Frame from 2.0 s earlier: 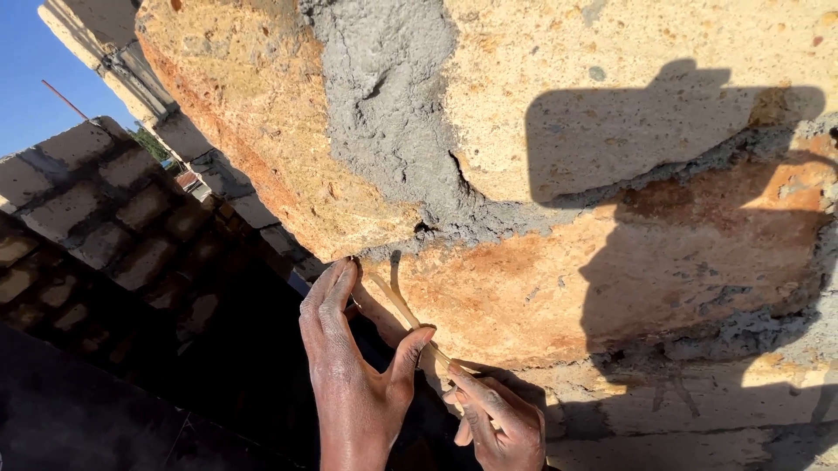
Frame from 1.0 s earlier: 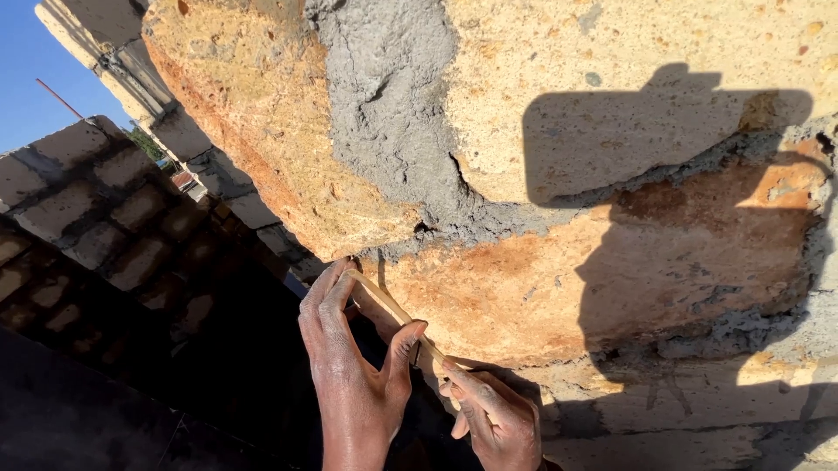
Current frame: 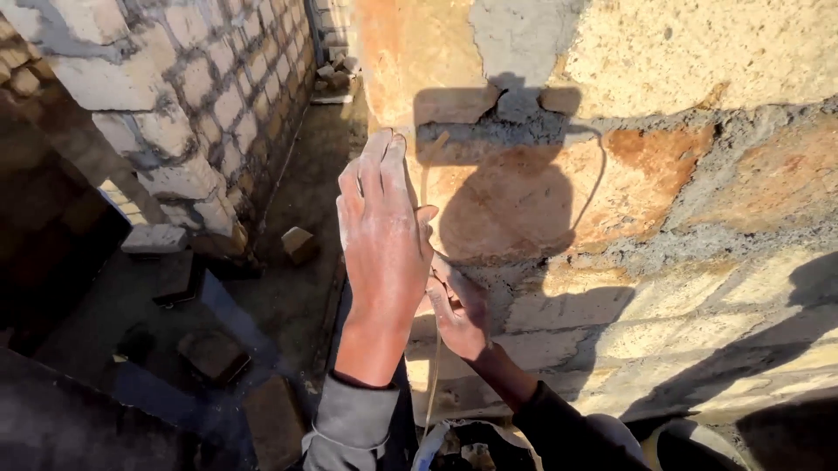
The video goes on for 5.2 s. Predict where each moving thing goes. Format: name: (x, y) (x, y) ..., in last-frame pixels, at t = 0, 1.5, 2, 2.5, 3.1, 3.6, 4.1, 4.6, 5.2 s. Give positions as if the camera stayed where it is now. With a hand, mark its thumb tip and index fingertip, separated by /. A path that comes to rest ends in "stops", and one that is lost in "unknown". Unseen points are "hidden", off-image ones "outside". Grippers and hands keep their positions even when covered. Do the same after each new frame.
thin yellowish flexible tube: (431, 262) (444, 248) (439, 251) (435, 246) (431, 246) (431, 249) (432, 253) (441, 253) (440, 252)
left hand: (427, 201)/(398, 143) (445, 203)/(423, 142) (444, 209)/(426, 153) (450, 202)/(412, 149) (463, 190)/(414, 138) (478, 193)/(419, 134) (473, 197)/(419, 134) (485, 202)/(425, 137) (491, 200)/(429, 142)
right hand: (433, 283)/(429, 254) (451, 276)/(450, 249) (455, 291)/(444, 255) (448, 280)/(434, 247) (446, 283)/(432, 250) (446, 279)/(431, 253) (448, 281)/(433, 257) (454, 282)/(441, 253) (453, 284)/(442, 255)

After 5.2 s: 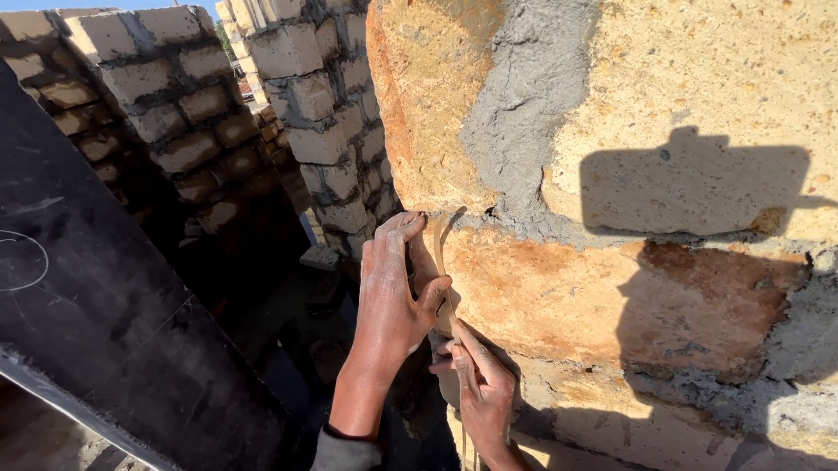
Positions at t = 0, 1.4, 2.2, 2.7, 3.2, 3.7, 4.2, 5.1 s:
right hand: (458, 351)/(456, 321) (466, 354)/(461, 323) (463, 356)/(459, 324) (463, 357)/(458, 325) (459, 355)/(458, 321) (461, 367)/(459, 333) (453, 358)/(456, 323) (461, 369)/(458, 332)

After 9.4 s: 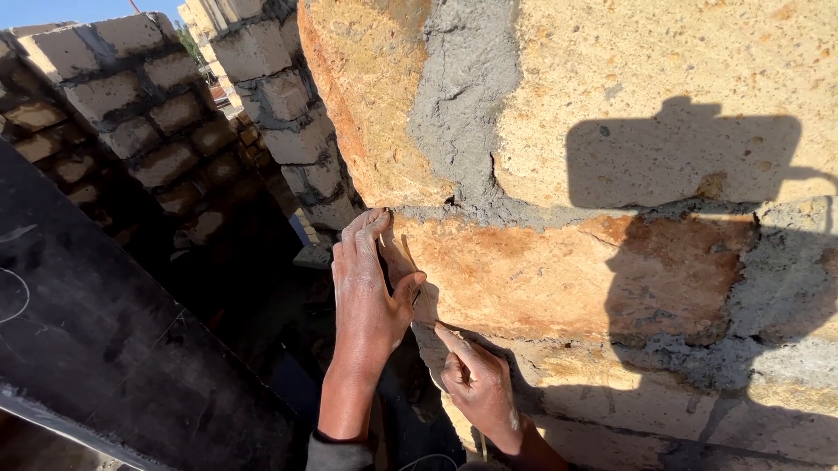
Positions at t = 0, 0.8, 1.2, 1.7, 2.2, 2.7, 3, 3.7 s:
left hand: (426, 273)/(387, 219) (425, 266)/(389, 216) (419, 265)/(387, 214) (408, 265)/(384, 219) (405, 273)/(382, 221) (409, 281)/(384, 222) (412, 282)/(385, 223) (419, 267)/(386, 222)

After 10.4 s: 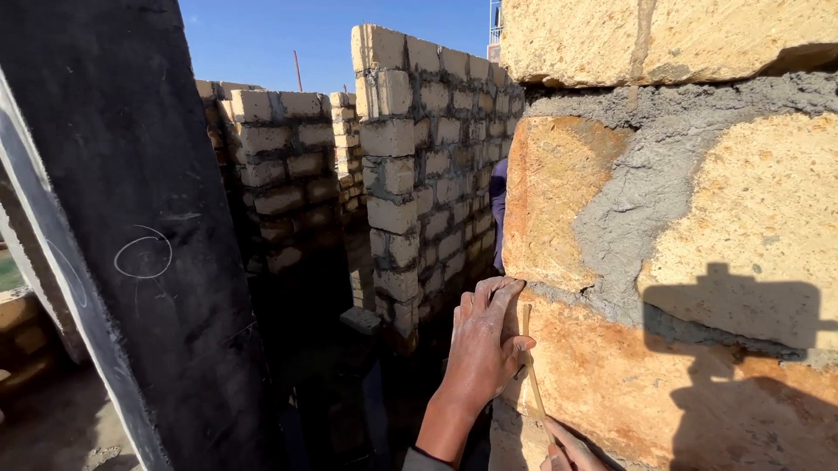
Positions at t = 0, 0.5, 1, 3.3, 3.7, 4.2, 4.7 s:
thin yellowish flexible tube: hidden (570, 430) (549, 418) (556, 417) (561, 431) (563, 428) (565, 411)
left hand: (534, 335)/(522, 284) (534, 341)/(527, 297) (531, 355)/(529, 298) unknown

